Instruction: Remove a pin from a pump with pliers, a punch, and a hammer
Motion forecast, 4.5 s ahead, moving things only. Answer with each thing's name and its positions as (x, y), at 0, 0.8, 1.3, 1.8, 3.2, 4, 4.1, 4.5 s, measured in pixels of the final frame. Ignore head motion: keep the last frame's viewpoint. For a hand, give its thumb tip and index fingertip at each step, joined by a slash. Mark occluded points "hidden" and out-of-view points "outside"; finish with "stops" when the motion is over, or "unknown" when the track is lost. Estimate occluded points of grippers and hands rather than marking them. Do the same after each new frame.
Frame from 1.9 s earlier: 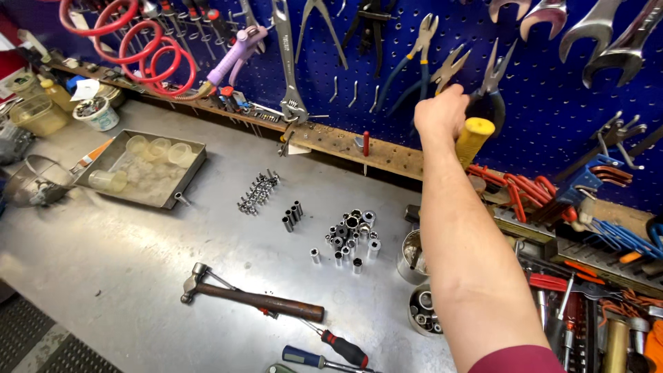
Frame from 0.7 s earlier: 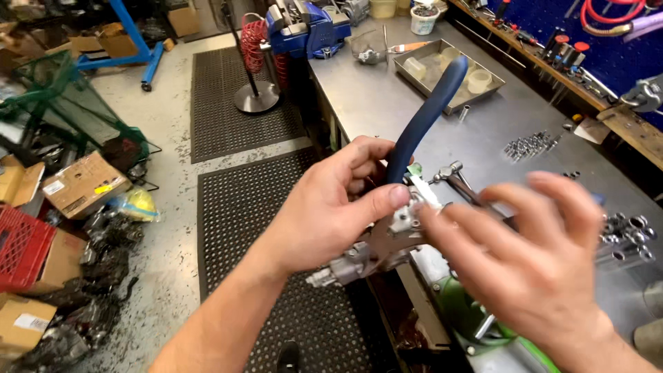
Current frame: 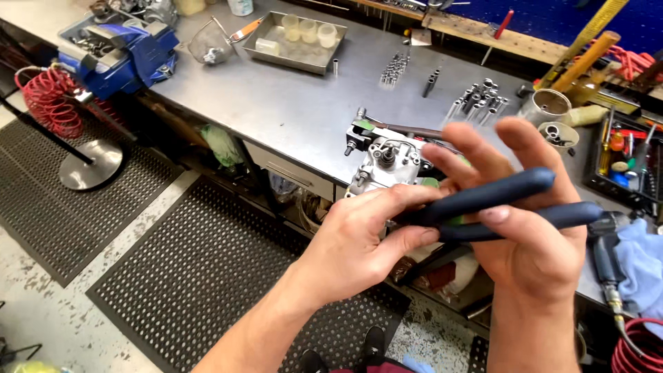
blue-handled pliers: (456, 212) (447, 199) (453, 207) (376, 203) hidden hidden (517, 180) (522, 179)
left hand: (430, 232)/(437, 194) (387, 239)/(384, 200) (385, 244)/(376, 218) (344, 249)/(345, 252) (390, 249)/(365, 240) (377, 255)/(361, 256) (377, 257)/(359, 254) (365, 262)/(361, 267)
right hand: (496, 209)/(508, 134) (479, 254)/(451, 159) (481, 230)/(431, 197) (392, 228)/(323, 177) unknown

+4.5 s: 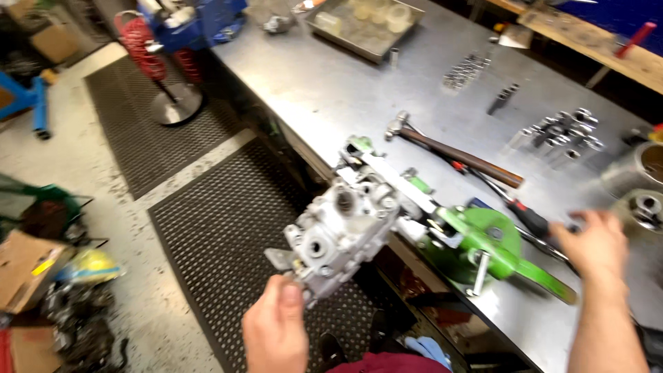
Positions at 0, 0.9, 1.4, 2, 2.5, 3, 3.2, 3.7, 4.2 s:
blue-handled pliers: (586, 246) (594, 266) stops
black and red pin punch: (443, 156) (443, 156) (443, 156) (441, 145) (543, 115) (440, 245) (424, 244) (402, 247) (428, 247)
left hand: (295, 293)/(298, 293) (287, 288)/(283, 291) unknown
right hand: (552, 227)/(573, 220) (529, 214)/(542, 197) (492, 191)/(492, 186) (458, 165)/(471, 175) (575, 157)/(567, 152) (524, 210)/(504, 207) (512, 218)/(494, 211) (494, 221)/(477, 214) (507, 223)/(501, 211)

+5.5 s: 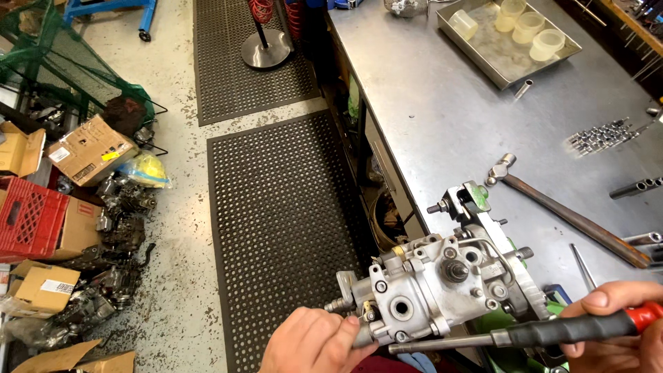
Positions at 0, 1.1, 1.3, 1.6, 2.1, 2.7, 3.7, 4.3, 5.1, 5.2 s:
black and red pin punch: (534, 334) (529, 337) (532, 336) (532, 333) (529, 335) (512, 318) (514, 312) (503, 302) stops
ball-peen hammer: (565, 213) (565, 213) (565, 213) (565, 213) (565, 213) (555, 208) outside outside outside outside
left hand: (377, 335)/(352, 323) (499, 368)/(509, 302) (488, 342)/(496, 284) (496, 351)/(511, 287) (527, 350)/(498, 261) (513, 335)/(473, 255) (512, 329)/(480, 275) (503, 317)/(478, 267) stops
right hand: outside/(612, 304) (644, 358)/(652, 343) (645, 355)/(650, 339) (633, 342)/(645, 334) (625, 345)/(639, 330) (568, 214)/(582, 197) outside outside outside outside

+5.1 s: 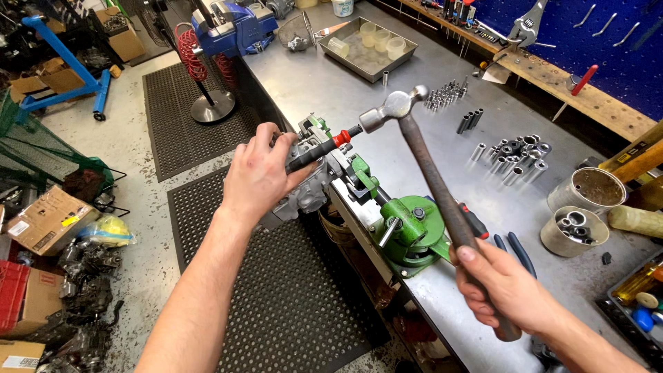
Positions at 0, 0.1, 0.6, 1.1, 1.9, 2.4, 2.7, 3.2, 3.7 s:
black and red pin punch: (311, 156) (312, 155) (311, 160) (309, 157) (310, 160) (311, 166) (308, 165) (286, 149) (357, 315)
ball-peen hammer: (440, 197) (493, 177) (494, 192) (497, 189) (429, 207) (431, 215) (472, 197) (472, 212) (399, 223)
left hand: (316, 167)/(290, 138) (316, 166)/(290, 137) (316, 170)/(289, 139) (313, 167)/(288, 138) (314, 172)/(288, 140) (312, 175)/(282, 143) (310, 177)/(283, 143) (293, 169)/(282, 154) (351, 327)/(331, 323)
right hand: (463, 252)/(464, 269) (496, 242)/(486, 257) (481, 250)/(472, 265) (494, 258)/(483, 272) (451, 262)/(445, 284) (483, 248)/(478, 274) (474, 257)/(459, 277) (476, 277)/(461, 293) (399, 316)/(391, 295)

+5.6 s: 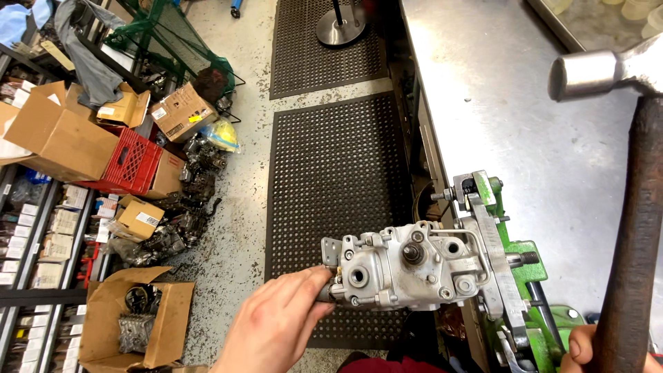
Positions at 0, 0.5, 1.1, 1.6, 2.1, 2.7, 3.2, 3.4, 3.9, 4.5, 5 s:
ball-peen hammer: hidden hidden (630, 247) (590, 278) (582, 290) (578, 288) outside outside outside outside outside
left hand: (331, 305)/(329, 270) (320, 295)/(315, 275) (330, 272)/(327, 306) (319, 272)/(325, 308) (324, 296)/(314, 285) (341, 300)/(327, 280) (335, 299)/(334, 272) (337, 302)/(336, 277) (332, 308)/(326, 282) (323, 310)/(327, 278) (332, 306)/(326, 279)

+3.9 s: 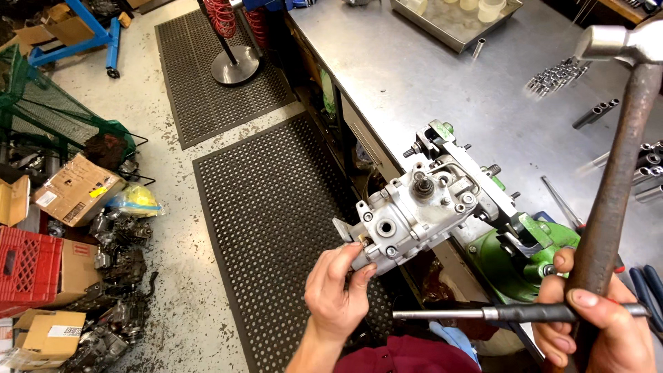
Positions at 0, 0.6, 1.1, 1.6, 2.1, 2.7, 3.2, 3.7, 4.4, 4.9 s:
black and red pin punch: (518, 313) (520, 308) (532, 292) (498, 253) (503, 254) (493, 189) (460, 216) (503, 269) (270, 145) (289, 125)
ball-peen hammer: (616, 181) (617, 187) (626, 181) (589, 130) (594, 131) (571, 44) (573, 123) (641, 245) (423, 44) (578, 237)
left hand: (373, 269)/(358, 249) (369, 271)/(357, 247) (371, 269)/(356, 248) (366, 269)/(358, 248) (362, 263)/(358, 245) (361, 255)/(366, 234) (372, 267)/(356, 243) (362, 282)/(354, 245) (304, 150)/(297, 171) (279, 118)/(290, 147)
right hand: (575, 299)/(557, 272) (579, 292)/(560, 266) (593, 274)/(569, 248) (544, 230)/(533, 210) (554, 231)/(540, 210) (539, 152)/(527, 124) (505, 194)/(512, 168) (587, 266)/(597, 238) (408, 150)/(408, 141) (436, 243)/(455, 256)

